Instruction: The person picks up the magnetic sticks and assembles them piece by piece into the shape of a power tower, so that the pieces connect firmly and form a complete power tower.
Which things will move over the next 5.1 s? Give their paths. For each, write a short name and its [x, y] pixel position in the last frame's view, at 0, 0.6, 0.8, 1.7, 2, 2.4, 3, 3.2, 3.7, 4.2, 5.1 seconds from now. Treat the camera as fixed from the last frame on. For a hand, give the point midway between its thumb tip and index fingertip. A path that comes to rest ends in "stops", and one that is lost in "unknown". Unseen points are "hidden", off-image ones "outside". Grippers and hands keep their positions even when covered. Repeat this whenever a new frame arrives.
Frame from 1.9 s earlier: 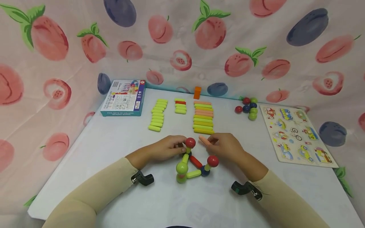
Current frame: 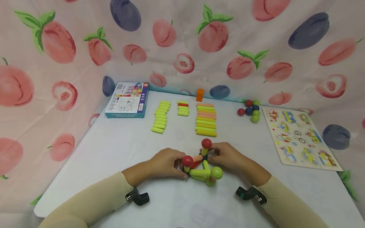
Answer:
magnetic stick-and-ball tower: [201, 166] [200, 165] [200, 165] [200, 164] [200, 164] [201, 164] [198, 163] [193, 160] [184, 157] [176, 153] [177, 152]
long pink magnetic stick: [197, 158] [193, 159] [193, 159] [193, 159] [193, 159] [193, 160] [191, 165] [187, 164] [176, 158] [169, 153] [169, 153]
long yellow magnetic stick: [206, 134] [205, 133] [205, 133] [206, 153] [204, 156] [205, 157] [197, 153] [192, 152] [184, 148] [178, 145] [178, 145]
short green magnetic stick: [183, 114] [183, 114] [183, 114] [183, 114] [183, 114] [183, 114] [183, 114] [183, 114] [183, 114] [183, 114] [178, 135]
left hand: [187, 172] [185, 155] [195, 144] [197, 148] [198, 148] [195, 153] [186, 158] [180, 159] [173, 152] [166, 142] [170, 137]
right hand: [205, 156] [209, 137] [210, 138] [209, 158] [207, 160] [213, 172] [207, 158] [201, 154] [195, 156] [191, 125] [179, 134]

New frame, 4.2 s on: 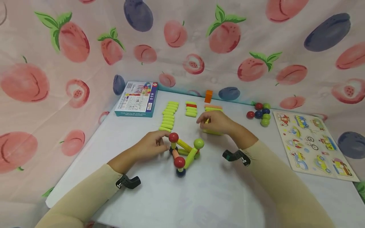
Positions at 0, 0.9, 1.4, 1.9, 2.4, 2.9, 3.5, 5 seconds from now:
magnetic stick-and-ball tower: [183, 153] [184, 153] [184, 153] [184, 152] [182, 154] [193, 160] [191, 161] [189, 161]
long pink magnetic stick: [176, 154] [176, 154] [176, 154] [176, 154] [178, 160] [199, 165] [200, 161] [198, 162]
short green magnetic stick: [190, 115] [186, 136] [186, 139] [186, 140] [182, 141] [186, 153] [185, 158] [184, 157]
short green magnetic stick: [191, 111] [191, 111] [191, 111] [191, 111] [191, 111] [191, 111] [191, 111] [193, 141]
left hand: [173, 143] [177, 137] [178, 138] [176, 140] [173, 157] [185, 179] [187, 181] [180, 141]
right hand: [198, 126] [186, 135] [186, 138] [198, 131] [197, 151] [207, 159] [203, 158] [191, 139]

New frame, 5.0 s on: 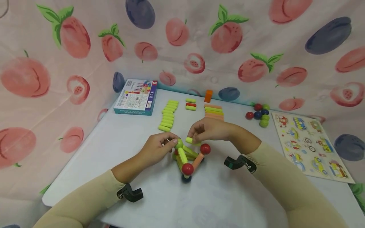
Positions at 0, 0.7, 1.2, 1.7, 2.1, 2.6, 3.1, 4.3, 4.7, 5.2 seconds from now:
magnetic stick-and-ball tower: [189, 160] [190, 159] [191, 163] [194, 165] [194, 165] [192, 165] [193, 166] [194, 165] [195, 165] [205, 154]
long pink magnetic stick: [197, 161] [197, 161] [200, 161] [194, 156] [195, 157] [195, 157] [195, 157] [195, 157] [197, 158] [207, 147]
short green magnetic stick: [182, 156] [182, 156] [186, 161] [187, 162] [187, 161] [187, 161] [187, 161] [187, 161] [188, 161] [198, 146]
short green magnetic stick: [192, 141] [192, 146] [190, 149] [201, 166] [201, 166] [201, 166] [201, 166] [201, 166] [202, 165] [210, 154]
short green magnetic stick: [190, 108] [190, 108] [190, 108] [190, 108] [190, 108] [189, 111] [190, 116] [198, 153] [198, 152] [210, 142]
left hand: [180, 140] [179, 140] [178, 161] [188, 186] [176, 148] [183, 142] [184, 144] [185, 150] [185, 157] [196, 145]
right hand: [191, 138] [200, 134] [201, 158] [185, 155] [196, 121] [193, 114] [193, 120] [214, 149] [208, 167] [216, 160]

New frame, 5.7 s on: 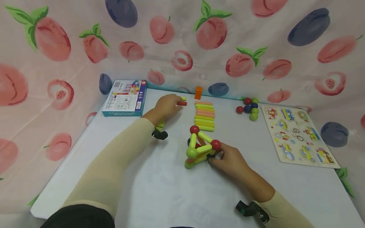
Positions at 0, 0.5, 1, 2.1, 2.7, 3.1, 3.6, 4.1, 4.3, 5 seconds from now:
magnetic stick-and-ball tower: [201, 149] [201, 149] [197, 146] [189, 147] [189, 142] [192, 151] [192, 152] [196, 151] [194, 156] [184, 163]
long pink magnetic stick: [201, 142] [201, 142] [197, 139] [191, 141] [191, 138] hidden hidden hidden hidden [181, 172]
short green magnetic stick: [193, 141] [193, 141] [189, 139] [184, 144] [187, 142] [193, 153] [193, 154] [199, 153] [201, 156] [195, 158]
short green magnetic stick: [204, 149] [204, 149] [200, 146] [197, 146] [199, 140] [199, 143] [199, 144] [202, 141] [197, 143] [182, 152]
short green magnetic stick: [205, 137] [205, 137] [201, 135] [191, 134] [190, 131] [187, 142] [187, 142] [189, 143] [187, 149] [184, 166]
short red magnetic stick: [181, 103] [188, 101] [192, 121] [178, 125] [176, 125] [177, 147] [177, 146] [185, 150] [189, 160] [200, 170]
short green magnetic stick: [183, 99] [183, 99] [183, 99] [182, 99] [187, 98] [196, 122] [195, 124] [193, 124] [185, 130] [167, 153]
short green magnetic stick: hidden hidden hidden hidden hidden hidden hidden [158, 129] [156, 130] [195, 136]
left hand: [184, 107] [188, 105] [193, 121] [179, 99] [188, 102] [196, 124] [195, 126] [160, 130] [159, 131] [196, 133]
right hand: [211, 155] [212, 154] [208, 152] [207, 154] [195, 163] [204, 165] [204, 165] [208, 160] [207, 159] [191, 156]

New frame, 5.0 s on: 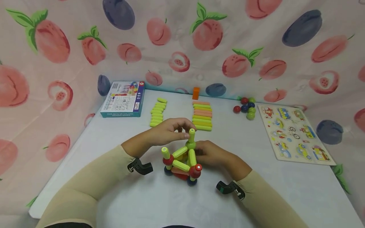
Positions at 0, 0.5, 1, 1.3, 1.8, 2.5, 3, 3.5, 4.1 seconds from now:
magnetic stick-and-ball tower: [182, 163] [182, 162] [183, 163] [189, 157] [195, 149] stops
long pink magnetic stick: [179, 171] [179, 171] [179, 171] [188, 165] [196, 159] stops
short green magnetic stick: [192, 158] [192, 157] [192, 157] [195, 147] [197, 139] stops
short green magnetic stick: [180, 152] [180, 152] [180, 152] [182, 148] [187, 144] stops
short green magnetic stick: [181, 166] [181, 166] [181, 166] [190, 158] [199, 151] stops
short red magnetic stick: [197, 169] [197, 169] [197, 170] [207, 153] [214, 140] stops
short green magnetic stick: [165, 153] [166, 153] [165, 153] [174, 154] [187, 154] stops
short green magnetic stick: [192, 136] [193, 137] [193, 137] [188, 129] stops
red magnetic ball: [237, 109] [237, 109] [237, 109] [237, 109] [237, 109] [236, 109] [194, 113] [189, 118] [189, 118]
left hand: [193, 133] [195, 135] [188, 143] [185, 136] [186, 128] [188, 128] [190, 126] [191, 127] [181, 145]
right hand: [189, 156] [192, 155] [191, 179] [199, 166] [203, 155] [237, 109] [197, 112] [212, 104] [252, 115]

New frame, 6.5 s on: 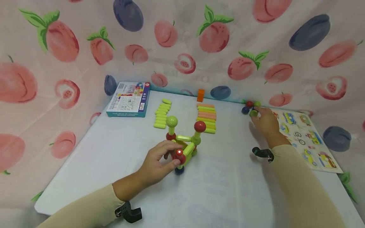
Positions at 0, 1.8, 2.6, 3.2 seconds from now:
red magnetic ball: [200, 127] [191, 128] [199, 125] [200, 125]
green magnetic ball: [254, 113] [182, 148] stops

